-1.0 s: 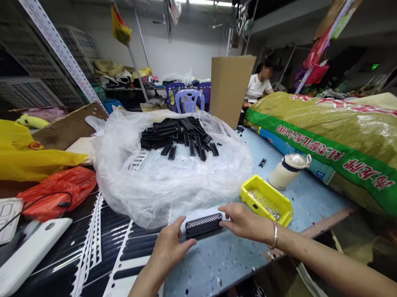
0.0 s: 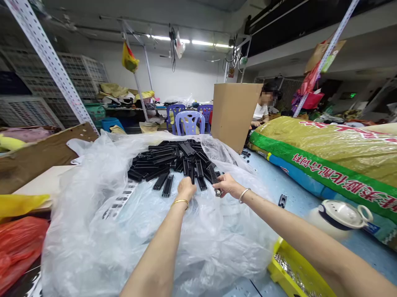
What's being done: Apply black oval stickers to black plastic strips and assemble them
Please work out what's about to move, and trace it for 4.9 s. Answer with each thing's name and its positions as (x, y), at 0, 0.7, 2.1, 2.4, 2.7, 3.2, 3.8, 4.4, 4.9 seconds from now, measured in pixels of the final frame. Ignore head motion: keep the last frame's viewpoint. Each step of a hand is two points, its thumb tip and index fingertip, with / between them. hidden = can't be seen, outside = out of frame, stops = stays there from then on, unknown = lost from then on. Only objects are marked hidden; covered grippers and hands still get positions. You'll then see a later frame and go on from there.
black perforated plastic strip: (215, 180) outside outside outside outside outside outside outside outside
black perforated plastic strip: (186, 168) outside outside outside outside outside outside outside outside
left hand: (196, 180)/(192, 178) outside outside outside outside outside outside outside unknown
right hand: (213, 187)/(216, 187) outside outside outside outside outside outside (240, 213)/(236, 213) (221, 184)/(224, 182)

